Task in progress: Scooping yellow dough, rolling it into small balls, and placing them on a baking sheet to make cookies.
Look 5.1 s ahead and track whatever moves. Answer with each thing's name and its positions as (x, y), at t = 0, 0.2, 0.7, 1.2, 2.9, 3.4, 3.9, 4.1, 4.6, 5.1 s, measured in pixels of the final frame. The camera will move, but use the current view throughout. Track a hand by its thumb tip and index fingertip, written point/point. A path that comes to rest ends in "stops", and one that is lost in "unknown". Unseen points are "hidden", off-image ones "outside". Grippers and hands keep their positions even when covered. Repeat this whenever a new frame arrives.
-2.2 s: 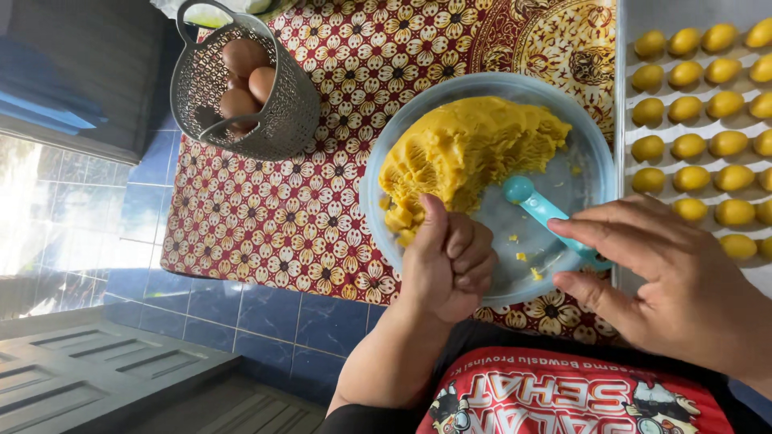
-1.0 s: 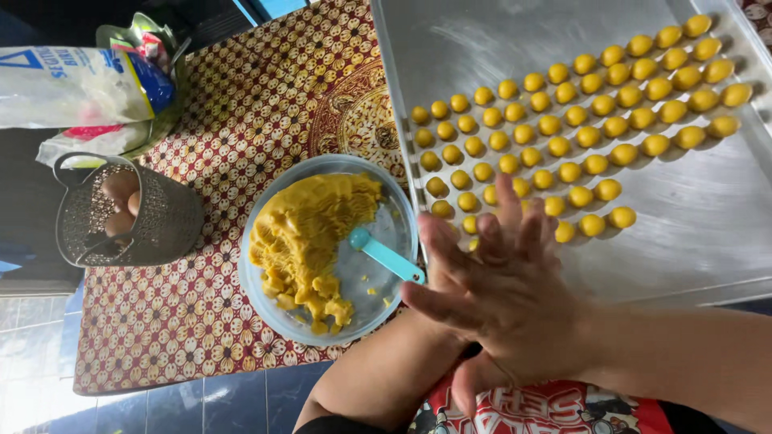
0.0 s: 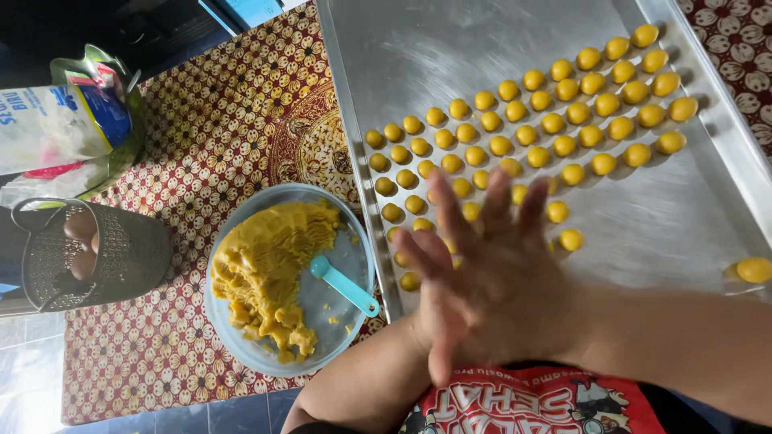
small yellow dough ball: hidden (485, 303) (480, 273) hidden hidden (451, 280) (440, 278) (446, 280) (461, 285) (455, 278)
left hand: (426, 332)/(417, 215) (392, 223)/(496, 184) (403, 270)/(471, 193) (401, 227)/(502, 191) (383, 202)/(456, 154) (377, 217)/(499, 186) (389, 271)/(455, 201) (373, 231)/(453, 182) (380, 222)/(467, 189) (388, 215)/(484, 177)
right hand: (444, 402)/(389, 290) (459, 388)/(404, 272) (464, 336)/(415, 216) (412, 392)/(365, 263) (504, 276)/(477, 202) (421, 291)/(401, 168) (423, 306)/(408, 167) (419, 383)/(375, 267) (422, 333)/(398, 209) (500, 271)/(457, 146)

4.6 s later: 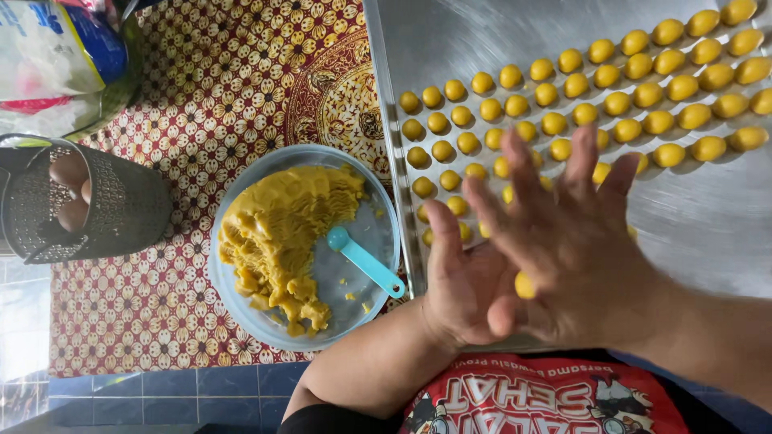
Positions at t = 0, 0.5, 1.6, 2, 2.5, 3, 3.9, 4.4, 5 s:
small yellow dough ball: (525, 285) (502, 273) (573, 261) outside outside stops
left hand: (419, 202)/(527, 173) (431, 195)/(543, 162) (487, 211)/(560, 178) (510, 209)/(528, 195) (505, 207)/(517, 195) (510, 208)/(519, 195) (512, 206)/(522, 193) stops
right hand: (481, 337)/(466, 192) (608, 281)/(546, 122) (563, 279)/(561, 248) (771, 154)/outside (762, 142)/outside (762, 139)/outside (723, 147)/(736, 110) (699, 160)/(701, 125) (732, 153)/(742, 111)

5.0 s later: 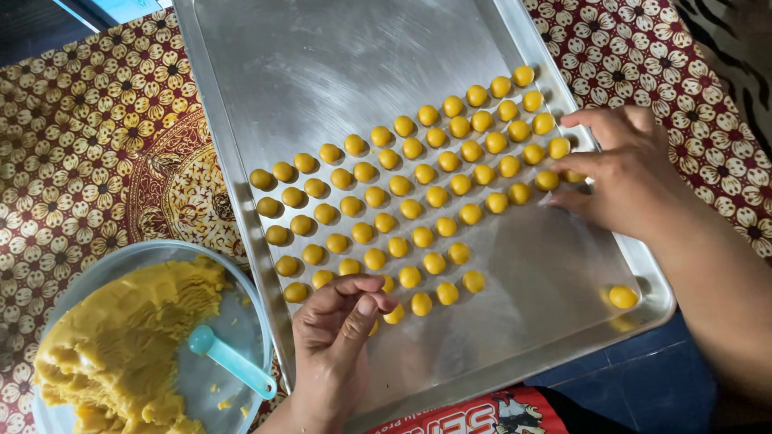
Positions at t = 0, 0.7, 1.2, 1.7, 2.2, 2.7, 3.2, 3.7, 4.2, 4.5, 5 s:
teal measuring spoon: (233, 360) (233, 360) (233, 360) (233, 360) (179, 347) (186, 393) (212, 397) (210, 386) (207, 390) (201, 390) (236, 380)
small lump of yellow dough: hidden hidden hidden hidden hidden hidden (196, 398) (157, 395) (151, 400) (142, 402) (181, 386)
left hand: (369, 302)/(377, 283) (356, 307)/(363, 287) (211, 391)/(220, 361) outside/(47, 424) outside outside outside/(71, 426) (117, 420)/(98, 401) (135, 415)/(103, 392) outside/(95, 381) (126, 414)/(135, 387)
right hand: (554, 201)/(552, 168) (574, 183)/(579, 155) unknown

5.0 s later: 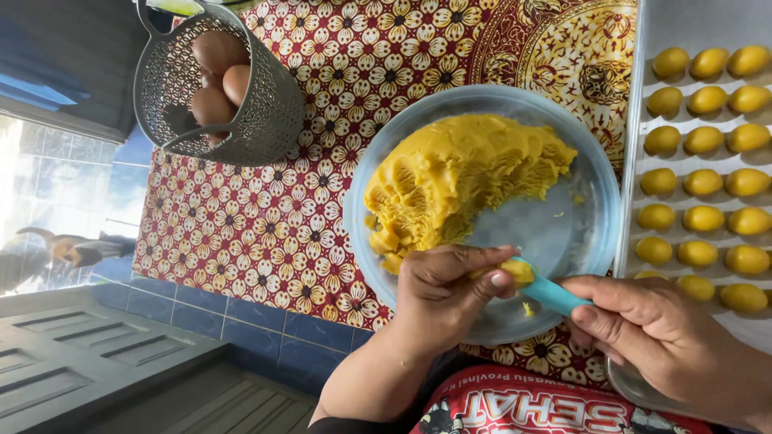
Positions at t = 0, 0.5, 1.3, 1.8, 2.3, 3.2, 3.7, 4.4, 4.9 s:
teal measuring spoon: (549, 293) (555, 285) (554, 268) (548, 293) (544, 289) (548, 287) (545, 298) (547, 302) (559, 296)
small lump of yellow dough: (516, 272) (522, 271) (518, 253) (514, 279) (508, 275) (512, 272) (511, 283) (501, 281) (525, 280)
left hand: (507, 276)/(511, 253) (502, 268)/(513, 252) (512, 286)/(503, 228) (510, 272)/(524, 268) (514, 307)/(524, 251) (515, 313)/(505, 228) (503, 269)/(515, 260) (534, 291)/(525, 273) (523, 297)/(523, 268)
right hand: (581, 319)/(544, 295) (587, 305)/(546, 297) (581, 289)/(544, 289) (569, 310)/(537, 304) (570, 308)/(531, 292) (576, 302)/(537, 313) (568, 314)/(535, 316) (561, 315)/(545, 327) (591, 310)/(544, 295)

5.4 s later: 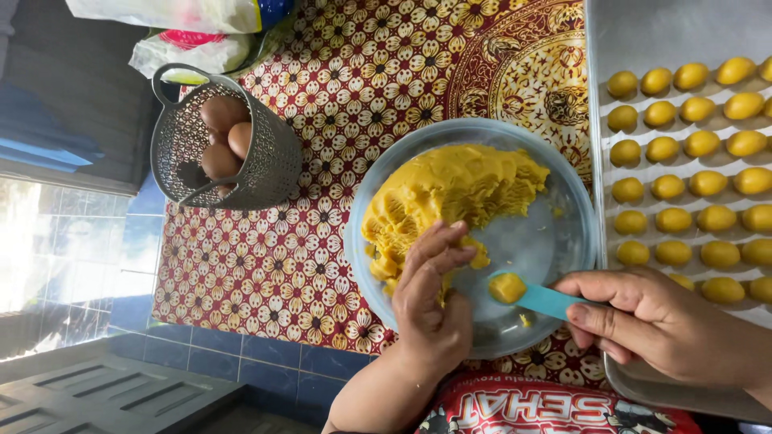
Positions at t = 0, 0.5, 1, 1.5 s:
teal measuring spoon: (542, 299) (533, 313) (526, 310) (526, 235)
small lump of yellow dough: (507, 287) (493, 302) (485, 296) (401, 287)
left hand: (448, 298)/(471, 257) (511, 309)/(519, 288) (498, 300)/(509, 268) (419, 293)/(414, 275)
right hand: (568, 315)/(546, 327) (557, 329)/(527, 317) (555, 335)/(529, 320) (551, 288)/(538, 235)

